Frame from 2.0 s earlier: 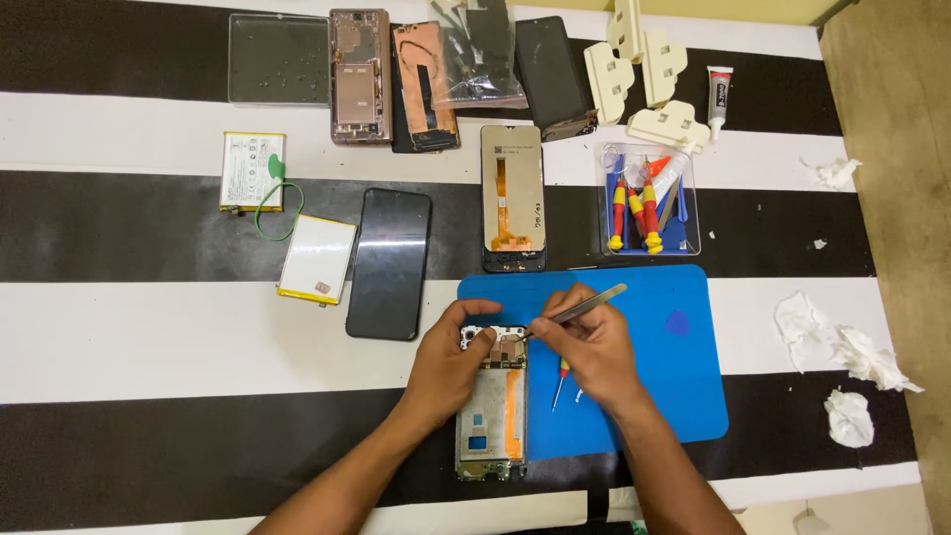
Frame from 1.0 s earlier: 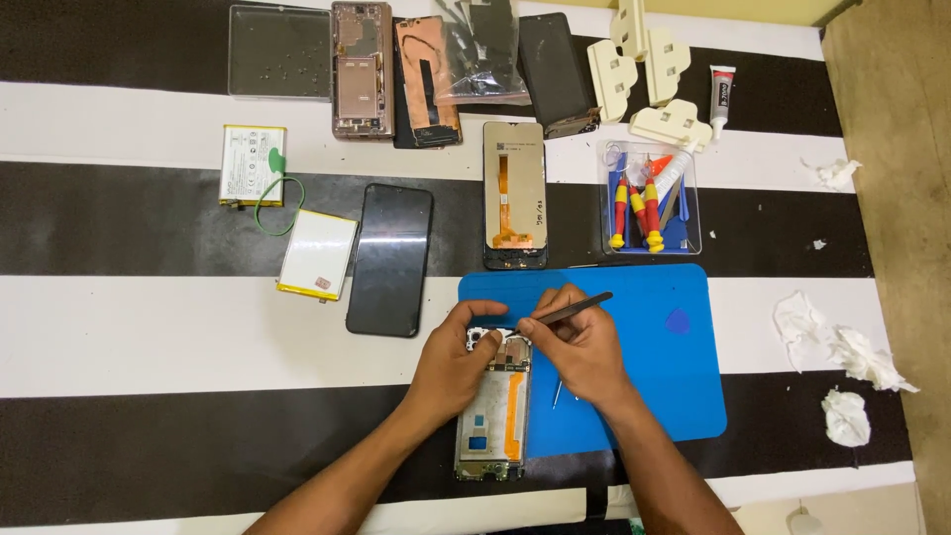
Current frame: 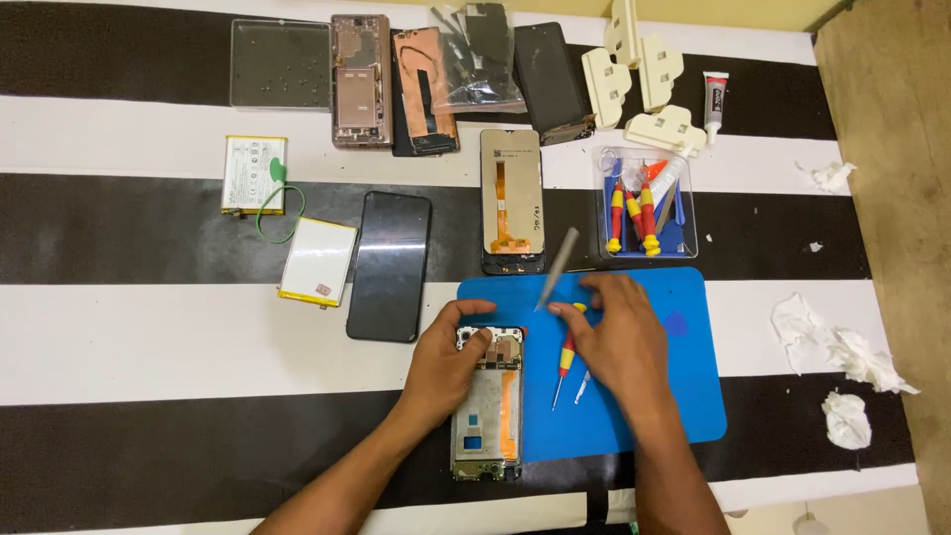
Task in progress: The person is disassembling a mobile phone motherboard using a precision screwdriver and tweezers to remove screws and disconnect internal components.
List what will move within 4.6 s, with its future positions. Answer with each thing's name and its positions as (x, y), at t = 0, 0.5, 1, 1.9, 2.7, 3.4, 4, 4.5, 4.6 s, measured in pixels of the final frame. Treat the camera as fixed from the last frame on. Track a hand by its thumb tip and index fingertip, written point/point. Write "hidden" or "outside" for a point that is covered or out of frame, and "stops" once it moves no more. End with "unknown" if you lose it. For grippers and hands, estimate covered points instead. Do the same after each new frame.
metal tweezers: (557, 269) (577, 279) stops
red and yellow precision screwdriver: (568, 354) (575, 323) (567, 314) (538, 332) (536, 352) (542, 341) (547, 345) (546, 347) (544, 354)
right hand: (556, 310)/(580, 289) (571, 317)/(573, 291) (560, 328)/(608, 287) (531, 340)/(560, 311) (522, 358)/(540, 351) (531, 353)/(546, 341) (534, 342)/(524, 342) stops

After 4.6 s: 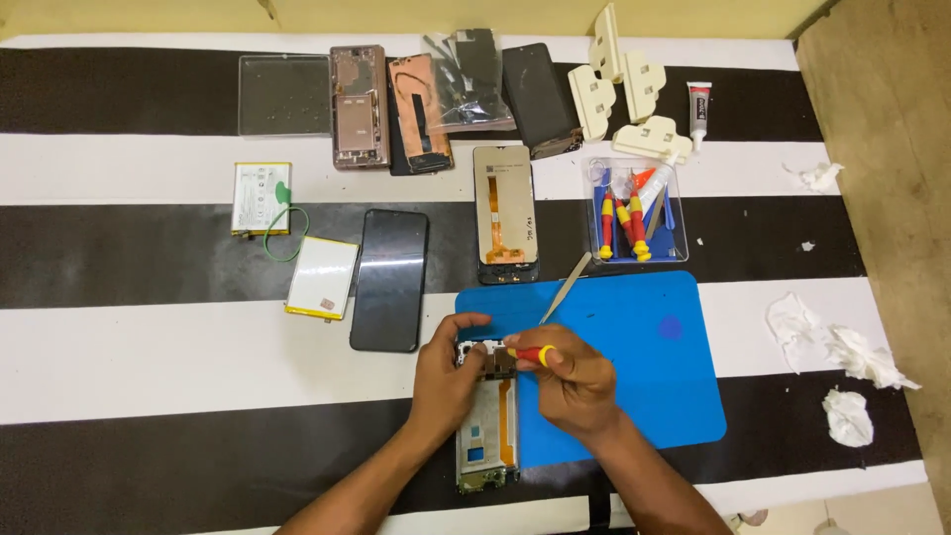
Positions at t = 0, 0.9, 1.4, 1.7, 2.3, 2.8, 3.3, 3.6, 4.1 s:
opened phone chassis: (487, 416) (492, 404) (493, 395) (486, 385) (475, 377) (473, 358) (471, 359) (469, 354) (472, 367)
red and yellow precision screwdriver: (530, 354) (587, 320) (586, 291) (572, 291) (574, 280) (508, 316) hidden hidden hidden
left hand: (476, 348)/(484, 323) (483, 340)/(498, 309) (494, 350)/(494, 317) (480, 320)/(493, 299) (462, 325)/(482, 287) (451, 353)/(447, 267) (443, 363)/(446, 270) (431, 338)/(452, 266) (385, 292)/(481, 271)
right hand: (528, 350)/(521, 341) (592, 316)/(629, 305) (578, 296)/(613, 262) (556, 304)/(585, 257) (557, 306)/(610, 243) (526, 342)/(528, 281) (606, 343)/(608, 329) (612, 290)/(599, 280) (601, 278)/(600, 281)

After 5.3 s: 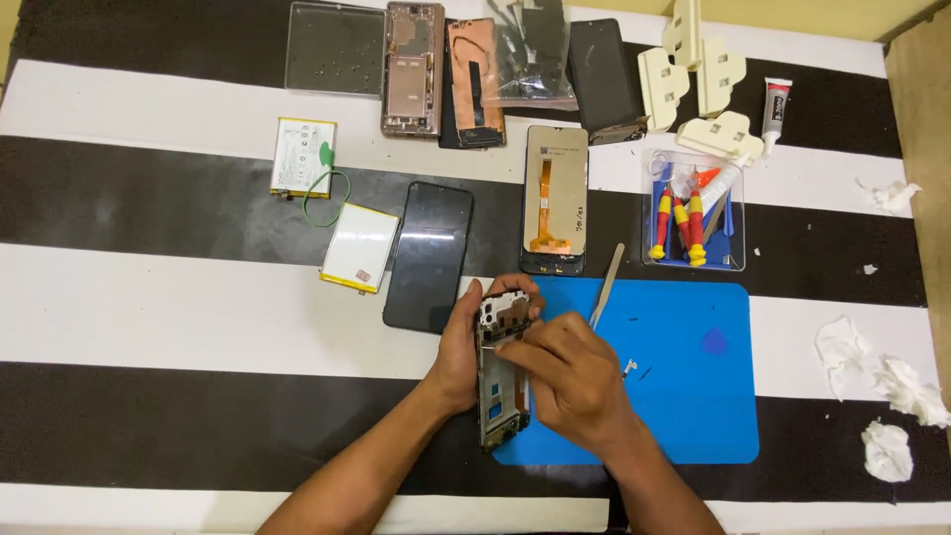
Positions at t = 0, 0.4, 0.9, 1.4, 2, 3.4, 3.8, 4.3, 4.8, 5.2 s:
thin black-handled metal pick tool: (498, 348) (492, 372) (495, 381) (492, 390) (506, 394) (545, 324) (548, 328) (551, 327) (563, 332) (580, 351)
left hand: (478, 280)/(530, 294) (473, 274)/(522, 289) (469, 271)/(527, 283) (466, 269)/(525, 287) (457, 266)/(536, 277) (507, 307)/(519, 274) (518, 320)/(525, 313) (521, 327)/(525, 316) (533, 348)/(525, 335) (535, 369)/(530, 351)
right hand: (527, 349)/(503, 347) (523, 366)/(499, 374) (525, 372)/(501, 380) (520, 375)/(496, 386) (541, 382)/(519, 387) (561, 338)/(554, 325) (563, 341)/(560, 331) (565, 341)/(561, 328) (577, 343)/(572, 336) (589, 357)/(587, 347)

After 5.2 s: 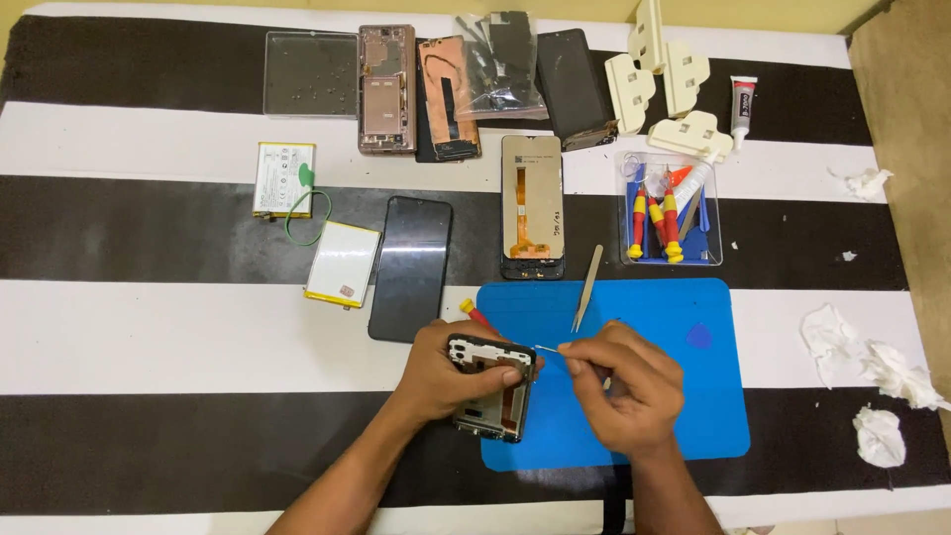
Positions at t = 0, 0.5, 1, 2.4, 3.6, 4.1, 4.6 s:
thin black-handled metal pick tool: (557, 351) (565, 351) (594, 336) (521, 350) (502, 327) (502, 333) (501, 355)
left hand: (517, 372)/(512, 355) (522, 387)/(518, 368) (521, 375)/(516, 356) (492, 341)/(529, 306) (470, 322)/(529, 306) (482, 335)/(536, 315) (479, 339)/(536, 319)
right hand: (567, 357)/(564, 347) (545, 362)/(545, 360) (577, 340)/(575, 351) (510, 357)/(517, 344) (505, 342)/(503, 320) (506, 353)/(503, 335) (513, 361)/(506, 352)

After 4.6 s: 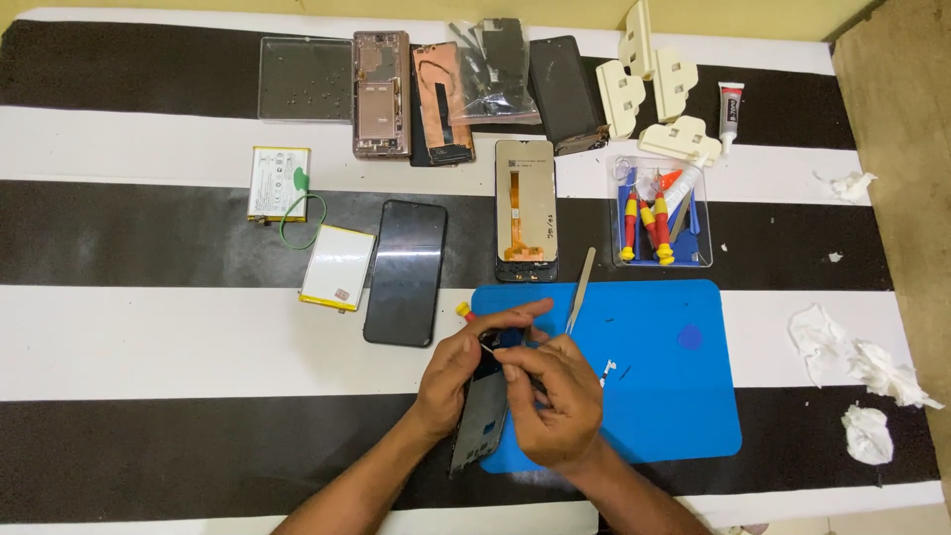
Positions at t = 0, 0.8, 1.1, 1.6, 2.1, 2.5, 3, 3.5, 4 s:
opened phone chassis: (483, 401) (486, 391) (476, 378) (453, 348) (450, 345) (447, 340) (476, 389) (486, 400) (487, 394)
thin black-handled metal pick tool: (496, 355) (484, 330) (464, 347) (438, 406) (440, 414) (441, 420) (462, 355) (479, 332) (496, 325)
left hand: (474, 338)/(530, 319) (470, 302)/(525, 301) (450, 288)/(503, 288) (400, 269)/(446, 263) (395, 269)/(436, 259) (387, 268)/(430, 259) (441, 306)/(490, 307) (456, 316)/(509, 314) (448, 313)/(501, 304)
right hand: (508, 361)/(501, 351) (490, 344)/(485, 330) (476, 363)/(464, 354) (452, 411)/(440, 411) (456, 413)/(443, 416) (461, 418)/(444, 423) (477, 367)/(466, 360) (488, 346)/(482, 333) (502, 341)/(499, 324)

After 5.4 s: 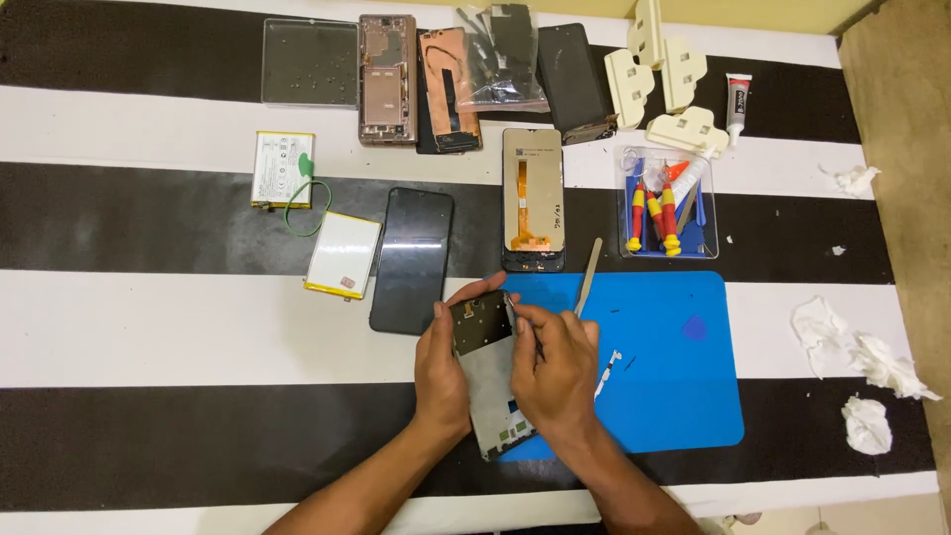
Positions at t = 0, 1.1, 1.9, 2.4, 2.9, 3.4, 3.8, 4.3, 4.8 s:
thin black-handled metal pick tool: (513, 305) (516, 359) (517, 363) (526, 401) (531, 416) (532, 419) (521, 427) (516, 429) (536, 396)
left hand: (437, 303)/(490, 283) (435, 293)/(481, 276) (434, 295)/(482, 278) (437, 296)/(481, 278) (436, 296)/(480, 279) (436, 302)/(480, 280) (441, 322)/(484, 297) (445, 331)/(488, 303) (427, 295)/(485, 278)
right hand: (523, 325)/(518, 307) (523, 378)/(516, 360) (525, 379)/(517, 364) (535, 417)/(527, 402) (539, 431)/(530, 414) (540, 433)/(531, 417) (528, 441)/(517, 427) (522, 443)/(512, 431) (544, 417)/(534, 394)

